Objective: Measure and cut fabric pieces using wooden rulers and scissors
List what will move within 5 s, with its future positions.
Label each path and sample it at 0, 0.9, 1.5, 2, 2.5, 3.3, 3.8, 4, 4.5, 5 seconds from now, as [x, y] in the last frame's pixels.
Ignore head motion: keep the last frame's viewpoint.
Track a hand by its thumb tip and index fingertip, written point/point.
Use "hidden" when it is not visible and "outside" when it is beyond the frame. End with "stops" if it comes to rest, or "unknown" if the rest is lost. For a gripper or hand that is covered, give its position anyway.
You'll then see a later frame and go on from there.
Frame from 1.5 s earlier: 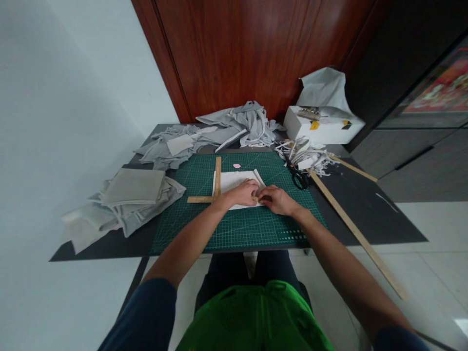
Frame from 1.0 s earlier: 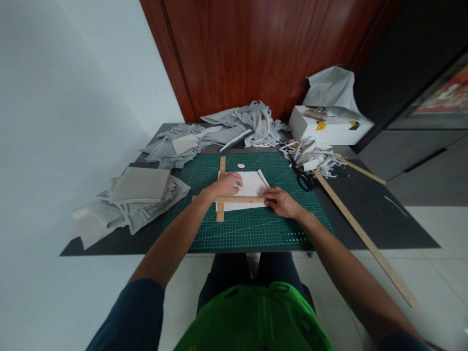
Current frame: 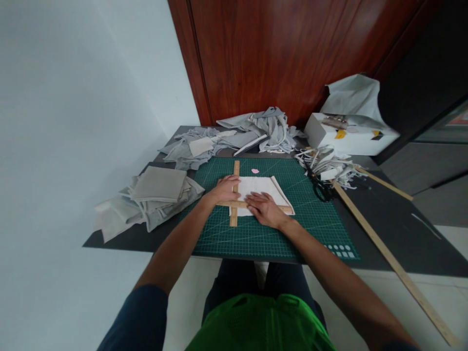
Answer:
short wooden ruler: [235, 188] [236, 184] [236, 179] [237, 173] stops
left hand: [238, 195]/[242, 183] [240, 194]/[241, 184] [238, 195]/[241, 182] [240, 188]/[240, 180] [239, 210]/[239, 205] [238, 208]/[238, 206] [236, 209]/[237, 203] [234, 210]/[233, 204] [232, 210]/[232, 204] [229, 208]/[230, 204]
right hand: [249, 207]/[243, 201] [251, 208]/[243, 203] [251, 208]/[243, 203] [250, 208]/[243, 204] [250, 209]/[244, 203] [278, 210]/[276, 212] stops

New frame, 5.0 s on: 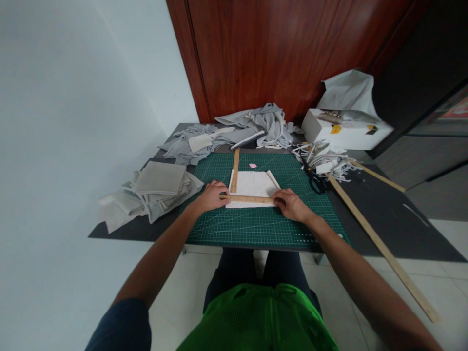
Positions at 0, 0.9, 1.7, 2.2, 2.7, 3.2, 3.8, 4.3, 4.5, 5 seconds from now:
short wooden ruler: [246, 199] [255, 199] [268, 201] [272, 201] [273, 201] [273, 201] [266, 202] stops
left hand: [228, 201]/[228, 197] [228, 201]/[228, 197] [227, 201]/[228, 197] [227, 201]/[228, 197] [227, 195]/[229, 196] [245, 192]/[256, 197] [243, 192]/[257, 198] [247, 199]/[248, 198] [247, 199]/[247, 201] [246, 198]/[246, 201]
right hand: [277, 201]/[272, 202] [267, 202]/[264, 203] [276, 202]/[270, 202] [269, 202]/[265, 202] [269, 202]/[265, 203] [270, 202]/[264, 203] [263, 203]/[256, 204] [261, 202]/[255, 202] [270, 200]/[263, 200] [289, 197]/[282, 197]

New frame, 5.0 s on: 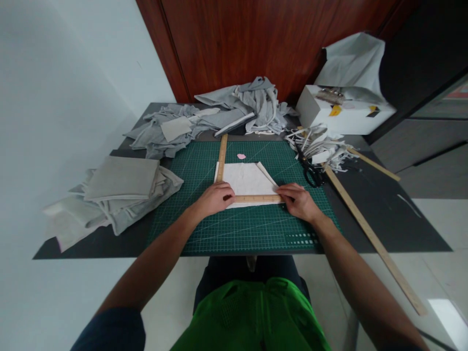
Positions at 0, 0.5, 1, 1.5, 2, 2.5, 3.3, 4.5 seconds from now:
left hand: [234, 197]/[233, 201] [233, 197]/[236, 200] [233, 197]/[235, 199] [234, 197]/[237, 199] [234, 198]/[240, 200] [233, 197]/[238, 200] [234, 198]/[239, 200] [216, 194]/[221, 191]
right hand: [282, 195]/[274, 194] [285, 199]/[276, 195] [284, 199]/[277, 195] [284, 199]/[277, 195] [306, 185]/[298, 184] [299, 198]/[292, 190] [296, 197]/[290, 192] [254, 204]/[249, 205]

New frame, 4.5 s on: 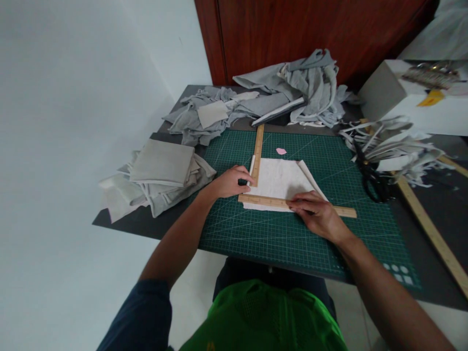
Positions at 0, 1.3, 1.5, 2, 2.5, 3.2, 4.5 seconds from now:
left hand: [249, 189]/[255, 186] [247, 189]/[255, 185] [248, 186]/[258, 188] [253, 197]/[276, 203] [256, 195]/[270, 202] [254, 196]/[270, 202] [254, 200]/[261, 201]
right hand: [294, 208]/[287, 208] [295, 207]/[288, 208] [295, 206]/[287, 209] [293, 204]/[286, 206] [316, 172]/[310, 173] [277, 149]/[280, 151] [255, 209]/[246, 209]

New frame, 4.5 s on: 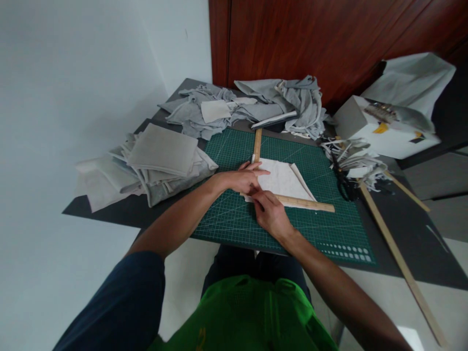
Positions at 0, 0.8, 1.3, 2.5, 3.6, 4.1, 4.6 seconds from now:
pink tailor's chalk: hidden [248, 197] [259, 194] [293, 192] [271, 197] hidden hidden
left hand: [253, 195]/[258, 196] [250, 193]/[258, 196] [255, 196]/[259, 196] [260, 194]/[264, 197] [259, 194]/[260, 202] [260, 193]/[272, 203] [262, 194]/[272, 202]
right hand: [257, 201]/[249, 201] [257, 202]/[245, 202] [266, 204]/[254, 202] [293, 191]/[295, 193] [277, 205]/[266, 199] [298, 209]/[285, 203] [295, 208]/[281, 203]

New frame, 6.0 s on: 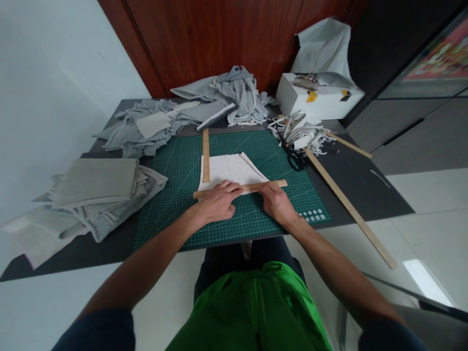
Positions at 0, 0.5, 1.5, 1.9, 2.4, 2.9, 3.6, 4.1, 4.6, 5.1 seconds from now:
pink tailor's chalk: hidden hidden [279, 179] [282, 166] stops
black scissors: [291, 154] [291, 154] [291, 154] [291, 154] [287, 148] [286, 148] [264, 160] [237, 171] [233, 168] [260, 161]
left hand: [231, 205]/[246, 192] [230, 204]/[246, 194] [231, 203]/[245, 195] [234, 194]/[245, 193] [235, 183]/[242, 181] [247, 178]/[254, 175] [252, 156]/[255, 156] [238, 152]/[230, 158] [237, 161]/[231, 162] [228, 194]/[234, 191]
right hand: [265, 193]/[254, 193] [260, 194]/[248, 195] [280, 180]/[277, 182] [282, 164]/[285, 164] [294, 158]/[292, 158] [291, 162]/[293, 156] [269, 167]/[263, 165] [256, 168]/[253, 172] [240, 190]/[235, 167] [258, 176]/[259, 161]

